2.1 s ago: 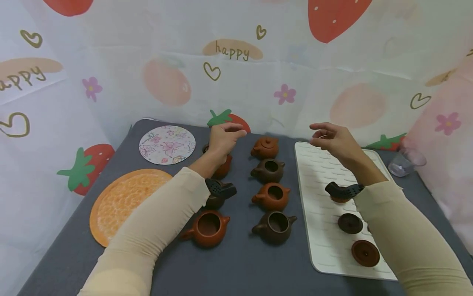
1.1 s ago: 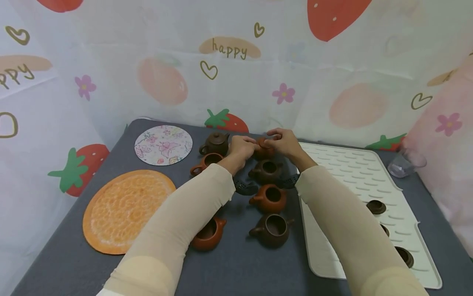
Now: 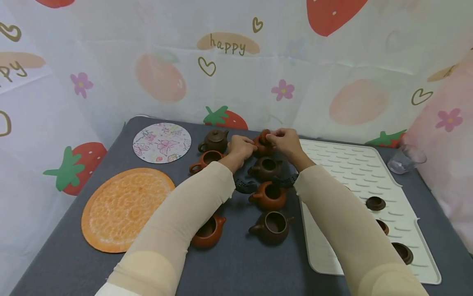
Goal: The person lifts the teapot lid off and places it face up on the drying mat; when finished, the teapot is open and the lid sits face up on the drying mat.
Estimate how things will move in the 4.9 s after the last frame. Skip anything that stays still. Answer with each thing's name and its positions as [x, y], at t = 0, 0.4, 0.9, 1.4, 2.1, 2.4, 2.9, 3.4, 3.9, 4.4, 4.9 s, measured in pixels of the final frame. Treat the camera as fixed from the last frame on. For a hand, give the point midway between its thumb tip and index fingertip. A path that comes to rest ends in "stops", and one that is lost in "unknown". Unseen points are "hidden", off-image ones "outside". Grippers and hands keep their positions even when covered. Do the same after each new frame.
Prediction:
reddish-brown clay teapot lid: [265, 136] [270, 133] [276, 131] [294, 133] [330, 143] [339, 147] [352, 156] [362, 167] [367, 177] stops
right hand: [263, 138] [268, 130] [271, 130] [286, 133] [318, 143] [326, 146] [338, 155] [347, 165] [351, 175] stops

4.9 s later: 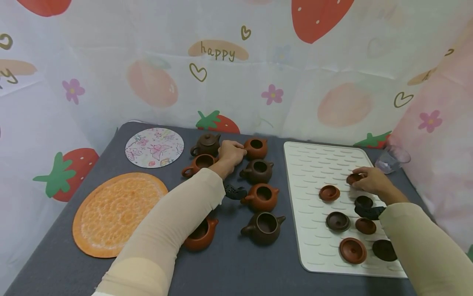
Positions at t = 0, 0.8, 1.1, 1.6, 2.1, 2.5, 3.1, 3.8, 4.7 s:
left hand: [242, 149] [241, 147] [241, 141] [221, 127] [196, 129] [196, 139] [197, 146] stops
right hand: [341, 177] [344, 172] [347, 166] [345, 156] [330, 142] [305, 132] [271, 122] [229, 126] [205, 135]

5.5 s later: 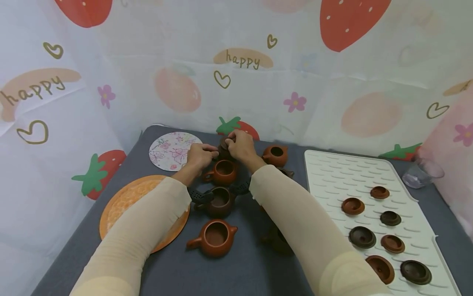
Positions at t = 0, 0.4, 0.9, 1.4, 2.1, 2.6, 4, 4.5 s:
dark brown clay teapot lid: [226, 143] [227, 142] [230, 139] [239, 136] [267, 133] [288, 139] [338, 164] [340, 176]
right hand: [225, 140] [229, 142] [230, 135] [237, 131] [261, 131] [281, 140] [326, 162] [327, 172]

